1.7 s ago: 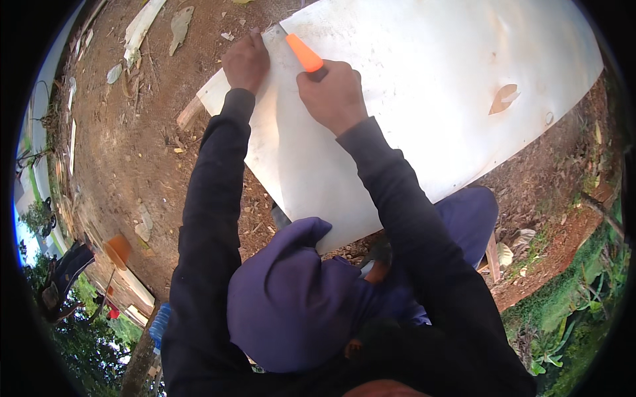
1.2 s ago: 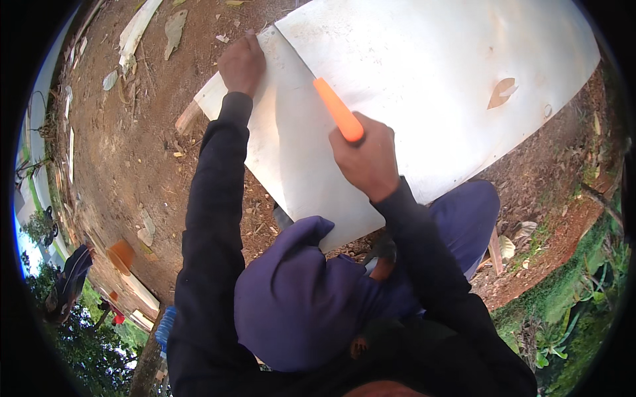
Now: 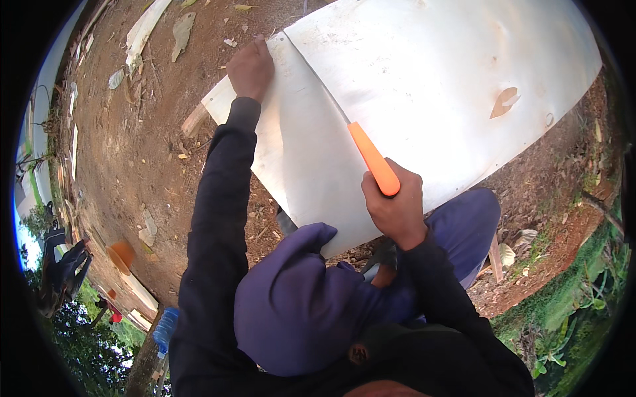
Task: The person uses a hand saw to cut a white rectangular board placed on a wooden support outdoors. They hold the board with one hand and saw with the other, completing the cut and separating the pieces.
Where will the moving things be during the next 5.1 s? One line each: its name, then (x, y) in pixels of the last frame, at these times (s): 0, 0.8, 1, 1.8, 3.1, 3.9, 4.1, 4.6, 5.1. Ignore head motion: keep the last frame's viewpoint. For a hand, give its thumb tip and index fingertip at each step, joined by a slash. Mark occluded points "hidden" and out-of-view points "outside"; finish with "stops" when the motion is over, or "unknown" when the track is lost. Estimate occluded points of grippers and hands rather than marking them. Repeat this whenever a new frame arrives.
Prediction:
hand saw with orange handle: (356, 130) (398, 203) (391, 185) (404, 234) (409, 222) (383, 180) (416, 229) (391, 189) (416, 239)
left hand: (259, 39)/(259, 57) (314, 103)/(300, 80) (311, 103)/(296, 80) unknown
right hand: (362, 175)/(369, 179) (402, 238)/(407, 246) (399, 233)/(404, 240) (403, 262)/(409, 267) (414, 260)/(415, 264) (396, 228)/(403, 235) (416, 266)/(425, 272) (402, 238)/(406, 243) (422, 271)/(427, 279)

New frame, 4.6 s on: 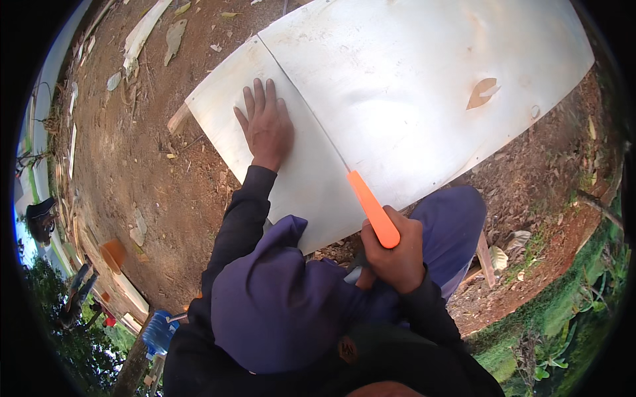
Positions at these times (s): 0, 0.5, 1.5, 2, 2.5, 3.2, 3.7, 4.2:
hand saw with orange handle: (355, 178) (383, 230) (361, 199) (374, 212) (359, 178) (357, 182) (393, 237) (388, 234)
right hand: (367, 228)/(372, 234) (389, 264)/(395, 273) (368, 255)/(374, 202) (380, 259)/(383, 208) (375, 241)/(372, 198) (369, 238)/(365, 194) (396, 277)/(395, 233) (392, 269)/(388, 226)

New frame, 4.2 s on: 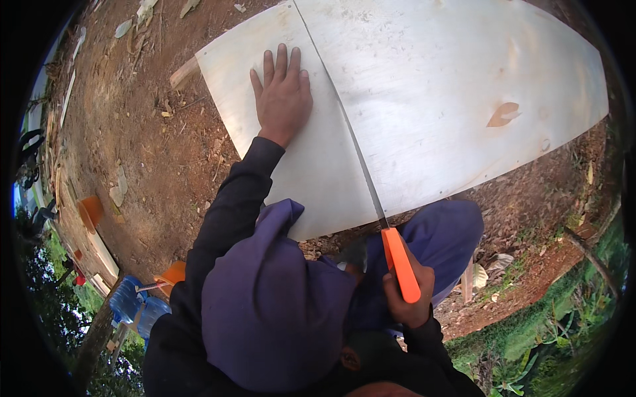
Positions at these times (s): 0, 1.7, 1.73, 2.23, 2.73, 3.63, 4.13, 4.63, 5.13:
hand saw with orange handle: (391, 234) (401, 268) (402, 270) (383, 215) (381, 197) (343, 92) (369, 218) (350, 147) (369, 221)
left hand: (304, 71)/(296, 46) (303, 74)/(295, 49) (302, 75)/(295, 50) (302, 73)/(295, 49) (282, 80)/(268, 57) (209, 68)/(218, 77) (234, 61)/(225, 67) (231, 62)/(222, 69) (228, 63)/(223, 67)
right hand: (389, 271)/(392, 227) (394, 291)/(401, 253) (394, 291)/(401, 252) (387, 270)/(390, 227) (379, 243)/(385, 197) (347, 169)/(348, 124) (366, 262)/(373, 212) (354, 231)/(364, 180) (361, 263)/(374, 212)

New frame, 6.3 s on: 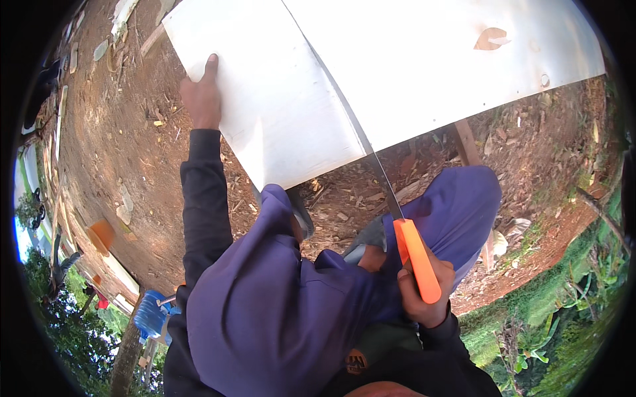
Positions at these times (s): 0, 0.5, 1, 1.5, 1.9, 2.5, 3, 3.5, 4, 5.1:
hand saw with orange handle: (404, 225) (372, 171) (370, 158) (354, 118) (392, 217) (372, 166) (405, 235) (405, 235) (369, 156) (396, 238)
left hand: (212, 59)/(209, 64) (215, 55)/(208, 64) (213, 57)/(210, 63) (223, 97)/(216, 97) (224, 103)/(222, 98) (224, 101)/(223, 96) (222, 102)/(224, 99) (224, 102)/(224, 99) (224, 99)/(226, 100) (210, 69)/(211, 66)
right hand: (395, 257)/(401, 207) (379, 239)/(388, 184) (379, 224)/(382, 173) (361, 187)/(368, 136) (392, 265)/(398, 211) (380, 228)/(385, 175) (398, 268)/(405, 218) (401, 276)/(412, 229) (384, 235)/(387, 185) (389, 278)/(398, 229)

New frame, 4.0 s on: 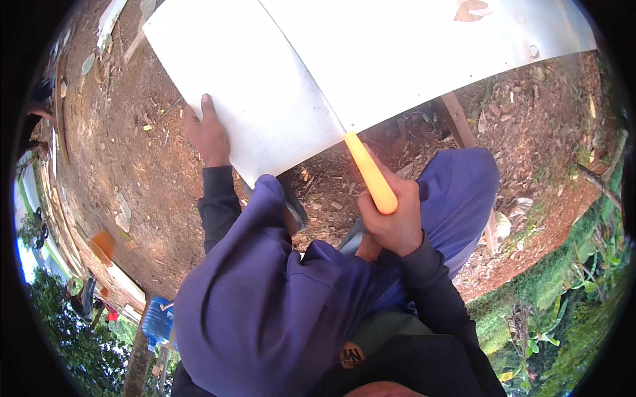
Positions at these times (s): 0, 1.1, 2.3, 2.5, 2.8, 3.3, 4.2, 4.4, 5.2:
hand saw with orange handle: (352, 139) (387, 221) (373, 195) (345, 141) (394, 232) (350, 155) (346, 150) (378, 212) (407, 239)
left hand: (205, 99)/(208, 99) (189, 71)/(191, 68) stops
right hand: (375, 219)/(374, 167) (382, 264)/(387, 212) (373, 245)/(378, 189) (364, 224)/(366, 170) (387, 270)/(393, 217) (369, 233)/(370, 179) (358, 218)/(362, 164) (378, 261)/(383, 209) (406, 286)/(409, 242)

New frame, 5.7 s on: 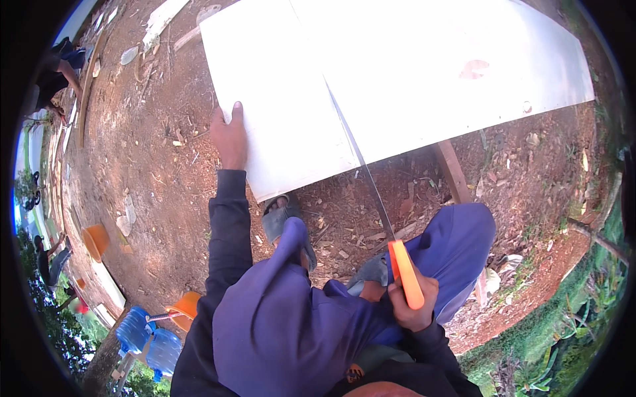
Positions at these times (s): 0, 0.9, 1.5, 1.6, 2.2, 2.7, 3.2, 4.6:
hand saw with orange handle: (396, 246) (348, 129) (339, 126) (339, 129) (323, 82) (306, 8) (300, 30) (295, 3)
left hand: (238, 107)/(236, 104) (237, 58)/(204, 48) (257, 40)/(230, 17) (255, 41)/(229, 18) (256, 39)/(229, 16) (261, 40)/(235, 16) (254, 42)/(230, 19) (255, 41)/(233, 18)
right hand: (392, 285)/(398, 248) (350, 172)/(356, 131) (340, 165)/(349, 123) (339, 165)/(347, 124) (326, 126)/(332, 87) (313, 49)/(322, 58) (306, 60)/(309, 45) (300, 43)/(310, 31)

